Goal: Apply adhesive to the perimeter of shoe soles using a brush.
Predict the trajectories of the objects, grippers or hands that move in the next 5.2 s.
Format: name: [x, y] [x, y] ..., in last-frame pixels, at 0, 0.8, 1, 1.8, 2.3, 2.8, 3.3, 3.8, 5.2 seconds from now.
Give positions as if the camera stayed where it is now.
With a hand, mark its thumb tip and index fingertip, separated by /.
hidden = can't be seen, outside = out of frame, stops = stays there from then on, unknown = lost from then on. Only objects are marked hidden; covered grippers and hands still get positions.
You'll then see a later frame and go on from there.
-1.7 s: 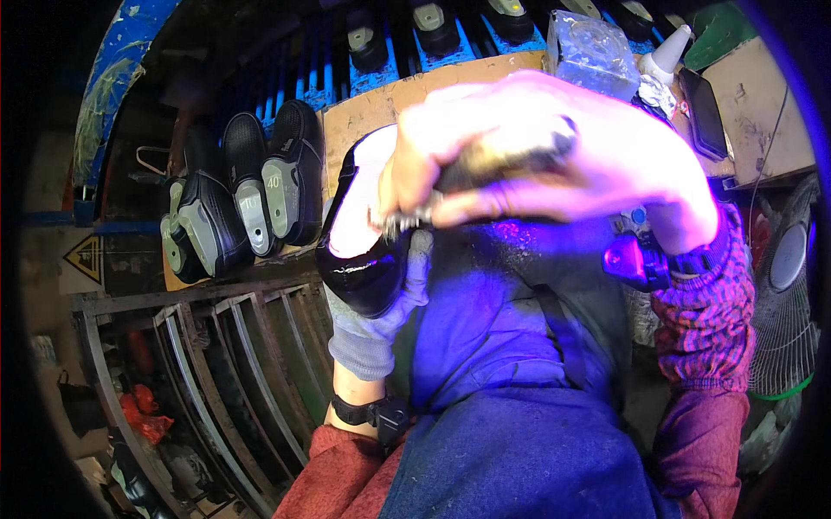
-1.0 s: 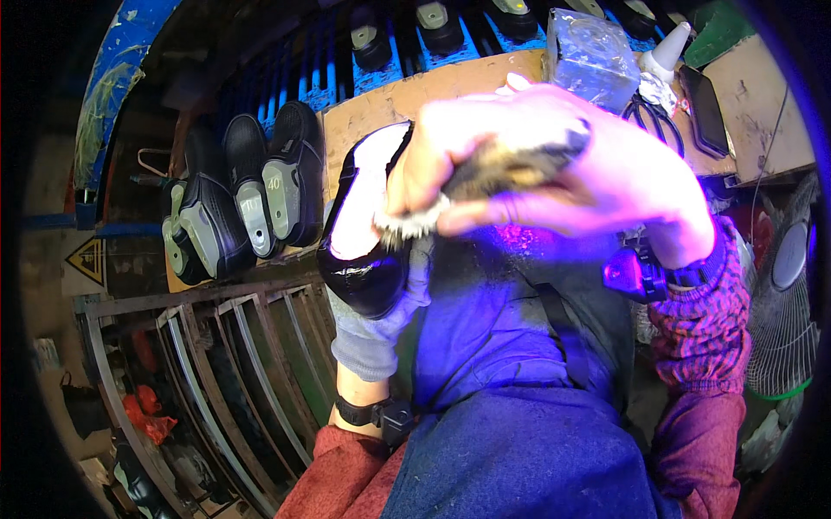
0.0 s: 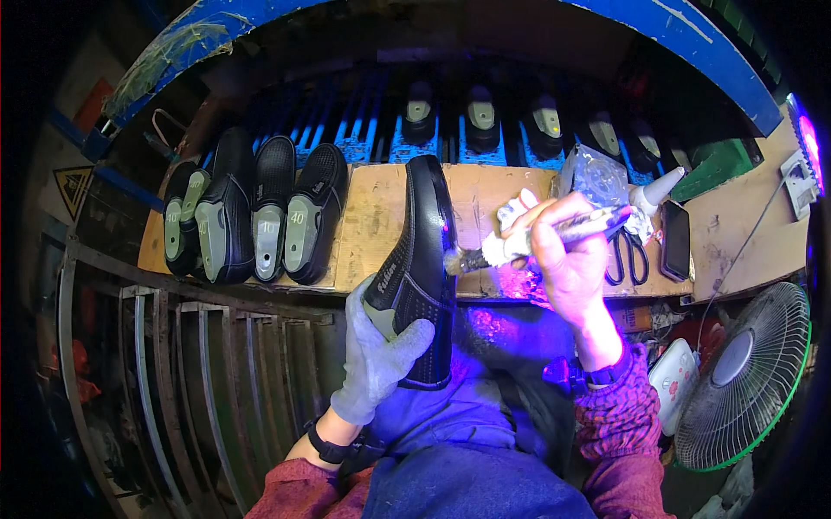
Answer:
adhesive brush with wrapped handle: [535, 240] [631, 253] [625, 252] [598, 264] [588, 291] [493, 244] [494, 268] [538, 346] [539, 348]
black shoe on gray last: [415, 272] [359, 116] [376, 120] stops
black shoe on gray last: [313, 214] [313, 214] [313, 214] [362, 201] [433, 322] [428, 338] [429, 339] [436, 340] [441, 323]
left hand: [431, 324]/[381, 276] [382, 94]/[357, 82] [371, 103]/[334, 102] [378, 230]/[342, 153] [423, 324]/[425, 306] [422, 368]/[420, 322] [424, 364]/[419, 318] [423, 327]/[430, 322] [439, 377]/[458, 309]
right hand: [529, 229]/[536, 227] [640, 237]/[636, 245] [621, 246]/[622, 247] [588, 262]/[592, 253] [598, 277]/[592, 279] [479, 226]/[484, 236] [483, 253]/[486, 262] [519, 331]/[526, 345] [520, 344]/[530, 332]

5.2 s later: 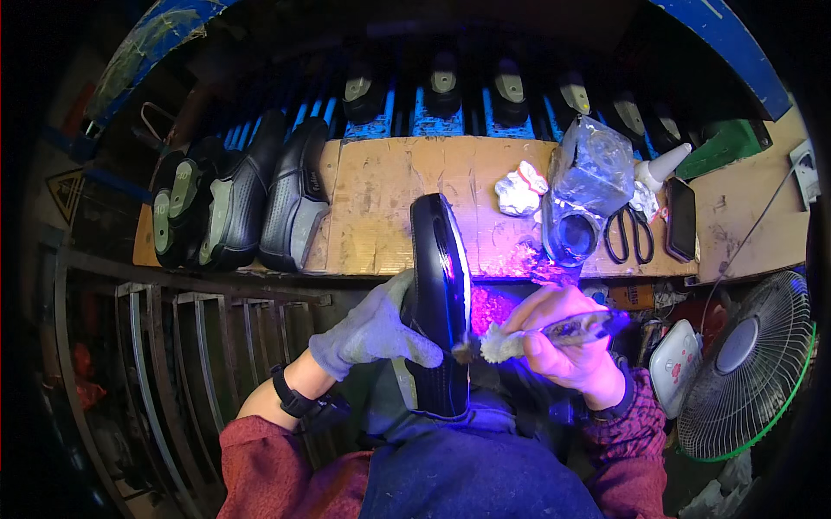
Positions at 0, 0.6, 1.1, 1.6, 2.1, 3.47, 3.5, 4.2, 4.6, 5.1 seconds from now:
adhesive brush with wrapped handle: [543, 336] [627, 234] [581, 276] [508, 224] [480, 309] [555, 148] [557, 162] [636, 231] [638, 220] [630, 227]
black shoe on gray last: [438, 305] [436, 287] [440, 273] [441, 274] [428, 268] [425, 266] [424, 266] [333, 97] [319, 78] [337, 96]
black shoe on gray last: [295, 197] [295, 197] [295, 197] [295, 197] [295, 197] [295, 197] [295, 197] [295, 197] [308, 193] [324, 187]
left hand: [437, 363]/[456, 290] [401, 279]/[433, 260] [429, 284]/[433, 268] [419, 282]/[427, 274] [426, 302]/[434, 269] [435, 323]/[370, 265] [434, 325]/[370, 266] [339, 72]/[358, 79] [350, 62]/[334, 78] [341, 170]/[337, 131]
right hand: [522, 332]/[532, 318] [609, 222]/[613, 228] [583, 261]/[578, 268] [480, 216]/[500, 227] [438, 340]/[473, 322] [551, 116]/[550, 133] [555, 129]/[554, 145] [651, 206]/[641, 216] [661, 196]/[651, 209] [625, 219]/[623, 222]

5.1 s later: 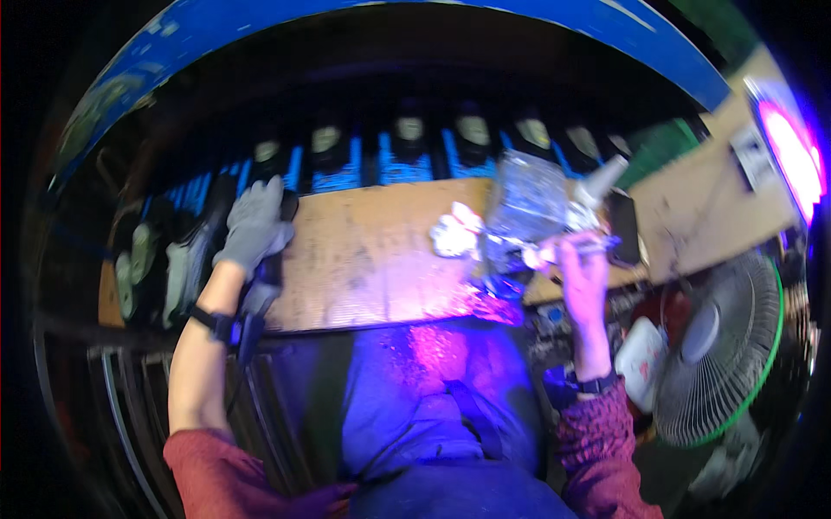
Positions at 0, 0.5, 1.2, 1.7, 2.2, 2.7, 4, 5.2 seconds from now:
adhesive brush with wrapped handle: [566, 250] [540, 267] [568, 276] [439, 278] [425, 265] [482, 353] [527, 278] [475, 318]
black shoe on gray last: [270, 247] [283, 254] [351, 334] [386, 373] [384, 374] [388, 373] [410, 370] [387, 348]
left hand: [284, 229]/[277, 190] [289, 305]/[269, 230] [364, 321]/[326, 272] [387, 392]/[365, 347] [390, 399]/[365, 353] [373, 364]/[363, 339] [427, 426]/[420, 354] [398, 390]/[407, 334]
right hand: [560, 244]/[558, 247] [529, 264]/[534, 255] [563, 265]/[560, 268] [431, 259]/[436, 268] [414, 249]/[421, 262] [464, 344]/[472, 354] [531, 267]/[531, 267] [453, 323]/[464, 313]

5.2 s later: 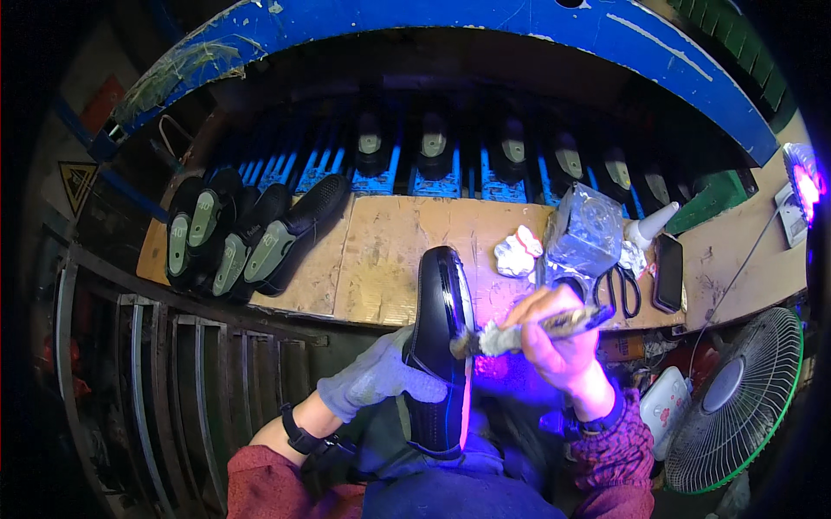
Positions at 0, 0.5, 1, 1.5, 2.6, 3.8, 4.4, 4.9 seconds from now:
adhesive brush with wrapped handle: [532, 332] [595, 296] [498, 279] [493, 286] [493, 361] [623, 277] [586, 298] [592, 301]
black shoe on gray last: [439, 350] [425, 329] [435, 318] [434, 318] [406, 318] [337, 145] [348, 156] [348, 156]
black shoe on gray last: [295, 235] [295, 235] [295, 235] [295, 235] [295, 235] [295, 235] [327, 239] [355, 261]
left hand: [442, 391]/[459, 341] [389, 336]/[434, 328] [423, 337]/[441, 324] [420, 335]/[441, 323] [419, 334]/[411, 293] [359, 128]/[341, 98] [323, 269]/[310, 207] [399, 278]/[366, 226]
right hand: [512, 334]/[523, 327] [591, 292]/[597, 294] [493, 273]/[499, 283] [478, 274]/[491, 287] [466, 384]/[447, 368] [633, 282]/[630, 270] [579, 298]/[584, 290] [584, 303]/[589, 296]

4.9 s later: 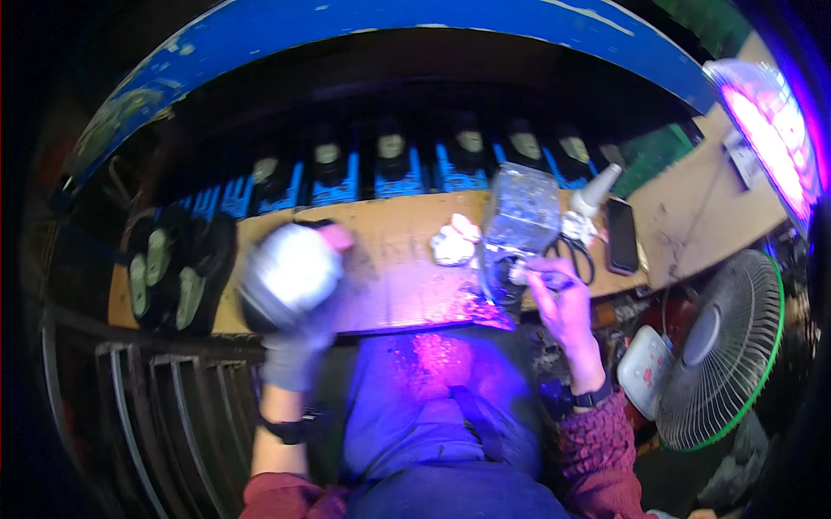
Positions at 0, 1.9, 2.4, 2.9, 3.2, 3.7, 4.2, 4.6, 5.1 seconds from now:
adhesive brush with wrapped handle: [539, 276] [485, 355] [503, 424] [472, 287] [458, 326] [547, 267] [449, 315] [423, 319] [411, 310]
black shoe on gray last: [293, 275] [380, 366] [370, 357] [390, 375] [377, 363] [369, 343] [382, 333] [377, 329] [384, 334]
left hand: [337, 284]/[299, 240] [385, 368]/[361, 342] [381, 366]/[345, 302] [408, 436]/[395, 349] [393, 410]/[394, 344] [322, 338]/[360, 323] [365, 339]/[387, 331] [359, 336]/[390, 329] [361, 334]/[394, 325]
right hand: [531, 280]/[535, 272] [452, 360]/[459, 374] [462, 442]/[481, 413] [460, 271]/[465, 272] [438, 331]/[450, 317] [535, 261]/[542, 265] [451, 295]/[460, 307] [396, 307]/[420, 312] [392, 309]/[410, 317]

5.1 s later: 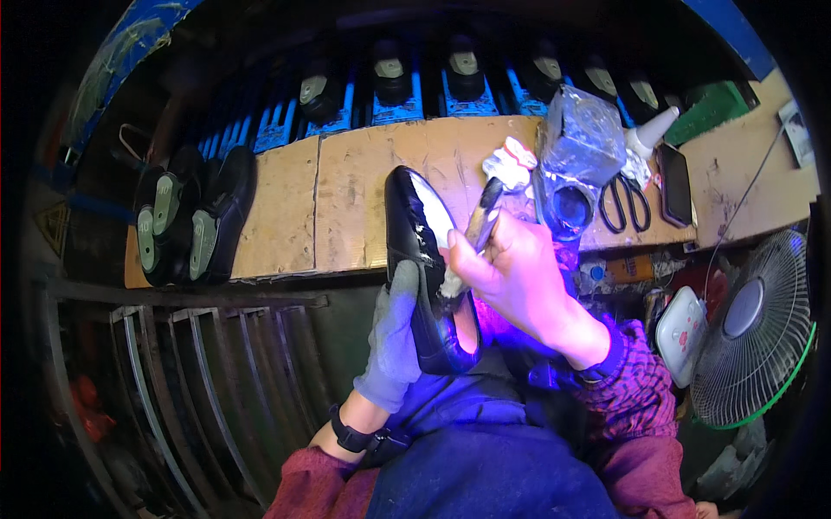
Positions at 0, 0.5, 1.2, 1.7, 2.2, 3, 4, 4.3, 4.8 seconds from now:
adhesive brush with wrapped handle: [470, 240] [430, 377] [497, 149] [617, 190] [615, 183] [601, 211] [483, 221] [466, 170] [502, 268]
black shoe on gray last: [428, 270] [408, 230] [365, 265] [270, 108] [277, 109] stops
black shoe on gray last: [221, 217] [221, 217] [221, 217] [221, 217] [221, 217] [258, 213] [417, 316] stops
left hand: [403, 270]/[440, 260] [439, 291]/[442, 246] [405, 280]/[418, 245] [285, 84]/[252, 96] [260, 137]/[224, 146] [261, 264]/[239, 182] [416, 344]/[410, 299] [417, 351]/[409, 303] [412, 325]/[403, 283]
right hand: [447, 239]/[468, 249] [455, 370]/[441, 340] [484, 177]/[467, 154] [619, 196]/[617, 180] [632, 181]/[621, 173] [588, 208]/[592, 200] [464, 195]/[472, 205] [453, 157]/[459, 165] [487, 251]/[492, 264]

